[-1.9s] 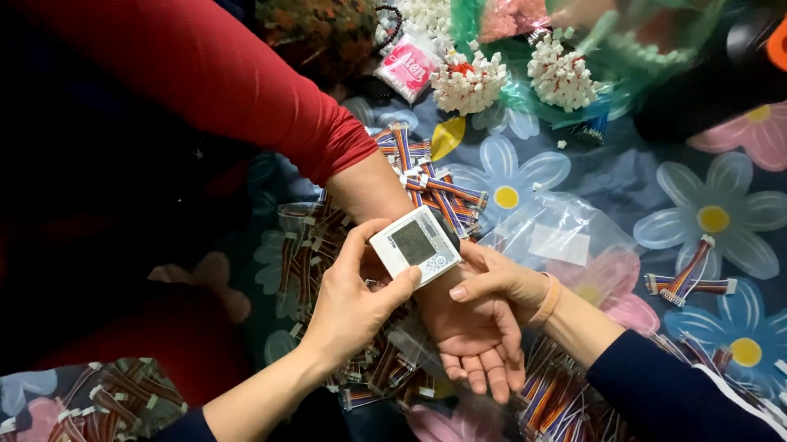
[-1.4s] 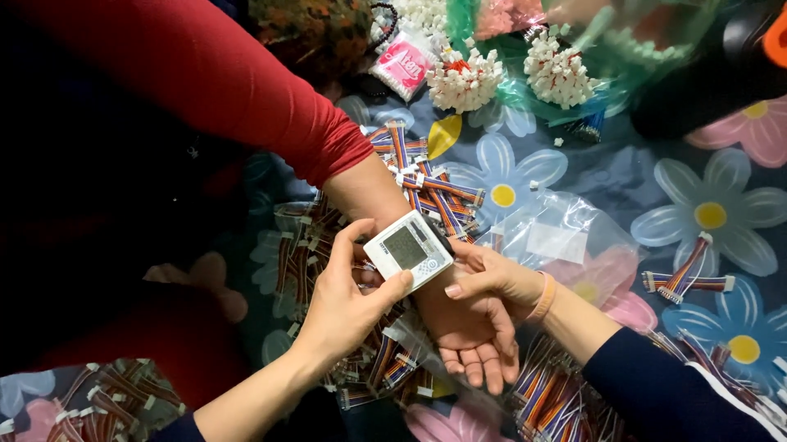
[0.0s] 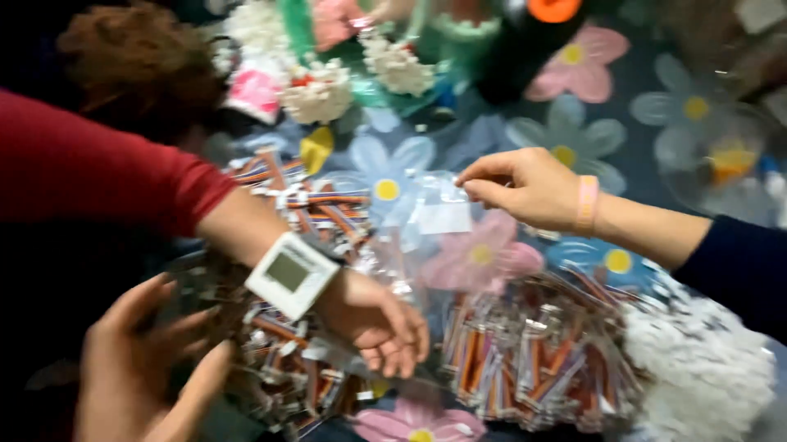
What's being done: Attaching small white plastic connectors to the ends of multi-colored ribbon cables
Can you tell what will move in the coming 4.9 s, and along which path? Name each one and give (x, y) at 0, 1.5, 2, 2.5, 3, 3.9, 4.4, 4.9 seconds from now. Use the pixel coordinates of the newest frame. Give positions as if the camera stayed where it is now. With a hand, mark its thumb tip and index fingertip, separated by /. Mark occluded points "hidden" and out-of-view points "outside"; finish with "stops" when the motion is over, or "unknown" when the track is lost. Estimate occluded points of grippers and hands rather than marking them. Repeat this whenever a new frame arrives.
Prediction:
multi-colored ribbon cable: hidden hidden (581, 342) (590, 361) (603, 383) (593, 355) (604, 358) (601, 359)
handful of small white connectors: hidden hidden (626, 365) (659, 347) (646, 345) (617, 349) (618, 356) (632, 355)
left hand: (227, 354)/(163, 286) (602, 352)/(578, 333) (631, 379)/(627, 356) (602, 344)/(609, 337) (631, 379)/(632, 393) (613, 363)/(617, 366) (618, 379)/(623, 378) (622, 378)/(627, 373)
right hand: (469, 187)/(457, 189) (642, 344)/(626, 352) (582, 368)/(561, 371) (607, 346)/(572, 346) (591, 344)/(583, 350) (606, 324)/(567, 315) (596, 349)/(565, 329) (609, 355)/(571, 335)

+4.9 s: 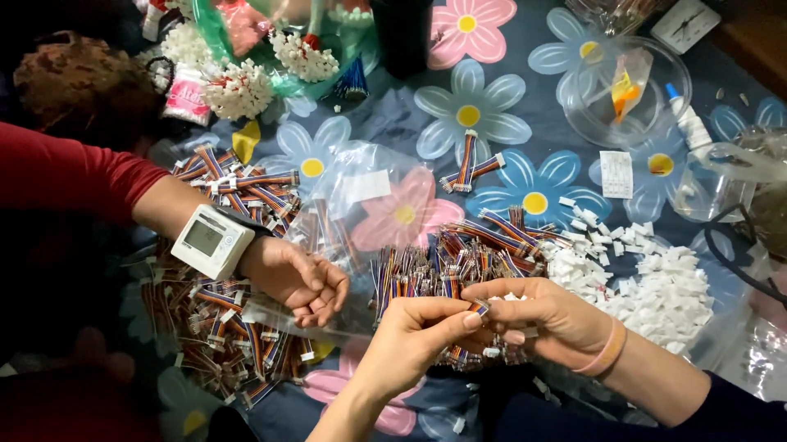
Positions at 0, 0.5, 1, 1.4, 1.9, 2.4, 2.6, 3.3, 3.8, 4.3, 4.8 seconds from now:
multi-colored ribbon cable: (477, 312) (483, 318) (477, 336) (473, 334) (472, 332) (459, 313) (456, 314) (456, 310) (457, 310) (459, 303) (457, 298)
handful of small white connectors: (514, 309) (519, 326) (524, 321) (520, 319) (511, 313) (505, 301) (502, 303) (505, 300) stops
left hand: (477, 321)/(490, 319) (478, 326)/(489, 328) (474, 338)/(471, 352) (465, 333)/(452, 354) (465, 330)/(453, 348) (463, 326)/(455, 346) (462, 318)/(451, 339) (453, 300)/(445, 343) (457, 308)/(436, 345) (459, 308)/(432, 332) (454, 306)/(431, 326)
right hand: (491, 311)/(465, 299) (486, 312)/(475, 312) (485, 319)/(473, 319) (484, 322)/(473, 317) (482, 322)/(469, 315) (467, 311)/(464, 303) (464, 315)/(462, 305) (468, 311)/(460, 304) (467, 309)/(462, 303) stops

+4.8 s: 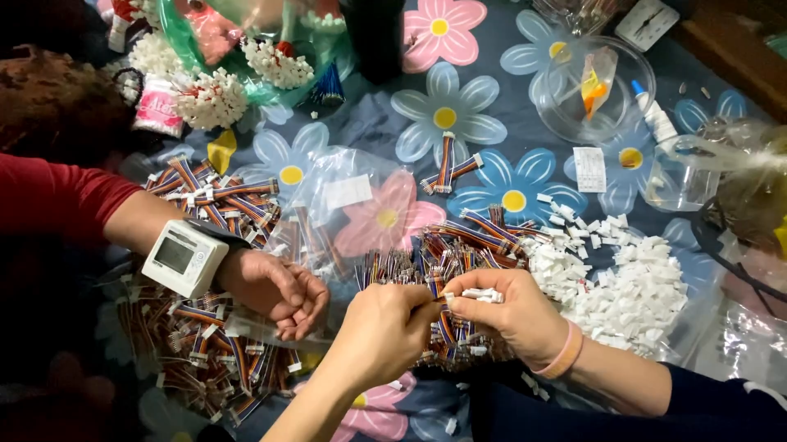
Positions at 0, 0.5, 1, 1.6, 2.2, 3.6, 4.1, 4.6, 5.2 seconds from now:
multi-colored ribbon cable: (440, 298) (448, 146) (462, 132) stops
multi-colored ribbon cable: hidden hidden (437, 294) (464, 322) (436, 275) (463, 317) (451, 292) (459, 310) (456, 320)
handful of small white connectors: (483, 295) (533, 251) (522, 278) (510, 314) (497, 333) (510, 280) (496, 294) (481, 300) (484, 294)
left hand: (438, 306)/(417, 328) (462, 212)/(441, 157) (433, 303)/(425, 310) (453, 310)/(461, 295) (445, 293)/(437, 310) (466, 307)/(470, 323) (446, 296)/(454, 315) (456, 314)/(467, 325) (445, 319)/(457, 327)
right hand: (449, 304)/(446, 297) (516, 210)/(502, 225) (476, 278)/(468, 291) (464, 292)/(475, 310) (459, 300)/(473, 333) (454, 285)/(446, 292) (485, 268)/(451, 277) (469, 307)/(445, 284) (467, 314)/(442, 286)

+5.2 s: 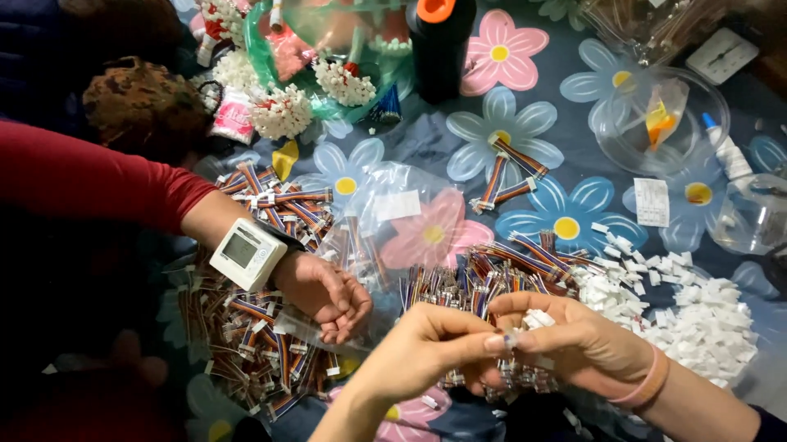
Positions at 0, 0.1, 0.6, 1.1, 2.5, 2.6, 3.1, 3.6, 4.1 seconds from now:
multi-colored ribbon cable: (508, 346) (508, 349) (512, 363) (502, 358) (502, 360) (499, 360) (495, 359) stops
handful of small white connectors: (536, 323) (536, 325) (547, 337) (547, 330) (539, 332) stops
left hand: (500, 343)/(510, 353) (502, 346)/(512, 360) (512, 362)/(505, 380) (498, 347)/(483, 370) (496, 352)/(489, 369) (494, 354)/(487, 370) (490, 354)/(483, 370) (488, 354)/(477, 368) (491, 361)/(484, 366)
right hand: (518, 340)/(491, 310) (518, 342)/(488, 312) (509, 339)/(501, 341) (507, 333)/(497, 334) (509, 337)/(498, 327) (509, 341)/(495, 331) (504, 336)/(493, 330) (501, 344)/(492, 335) (504, 346)/(496, 341)

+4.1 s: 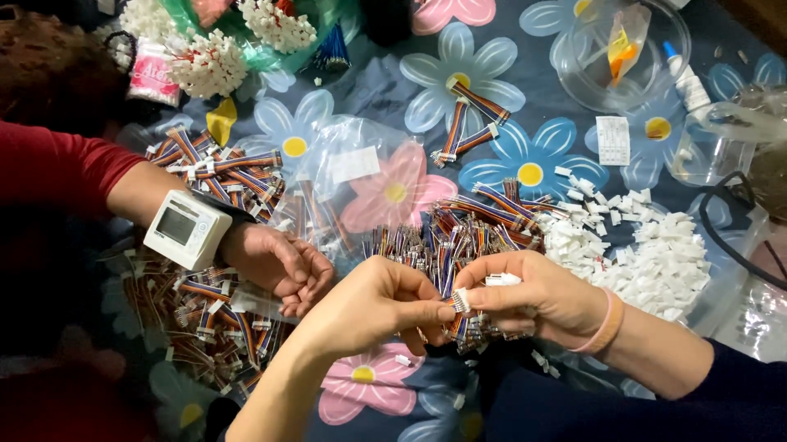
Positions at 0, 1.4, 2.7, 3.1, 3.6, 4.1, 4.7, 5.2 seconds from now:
multi-colored ribbon cable: (456, 317) (448, 291) (446, 102) stops
multi-colored ribbon cable: hidden hidden (478, 275) (482, 276) (478, 281) (469, 284) (470, 324) (467, 283)
handful of small white connectors: (503, 281) (497, 279) (560, 269) (539, 296) hidden hidden (514, 271) (509, 291)
left hand: (455, 319)/(450, 324) (453, 301)/(448, 329) (477, 287)/(463, 284) (477, 290)/(466, 300) (487, 313)/(501, 302) (485, 300)/(497, 297) (487, 299)/(503, 321) (464, 287)/(478, 293)
right hand: (470, 302)/(462, 297) (458, 289)/(455, 281) (524, 234)/(505, 238) (491, 299)/(501, 321) (483, 328)/(502, 344) (477, 335)/(520, 338) (469, 277)/(464, 288) (486, 264)/(456, 268)

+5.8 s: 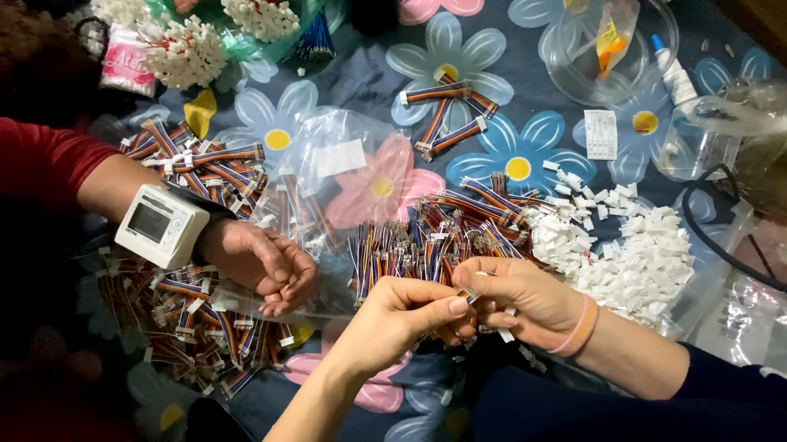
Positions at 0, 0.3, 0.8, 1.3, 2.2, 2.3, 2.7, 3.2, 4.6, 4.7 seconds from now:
multi-colored ribbon cable: (469, 298) (466, 303) (468, 320) (461, 321) (451, 322) (443, 316) (436, 309) (427, 306) (434, 302) (434, 304)
handful of small white connectors: (502, 314) (505, 315) (493, 284) (489, 285) (487, 286) (486, 285) (483, 292) (485, 279) stops
left hand: (464, 306)/(472, 321) (461, 304)/(468, 319) (462, 318)/(469, 327) (449, 321)/(442, 340) (441, 316)/(438, 323) (444, 321)/(439, 327) (443, 321)/(441, 332) (432, 293)/(439, 319) (435, 310)/(436, 324) (433, 312)/(435, 335)
right hand: (459, 275)/(464, 285) (459, 279)/(452, 287) (462, 298)/(456, 293) (463, 302)/(456, 298) (458, 308)/(451, 296) (456, 307)/(451, 297) (450, 314)/(446, 301) (449, 294)/(448, 284) (446, 301)/(444, 288) (445, 299)/(442, 285)

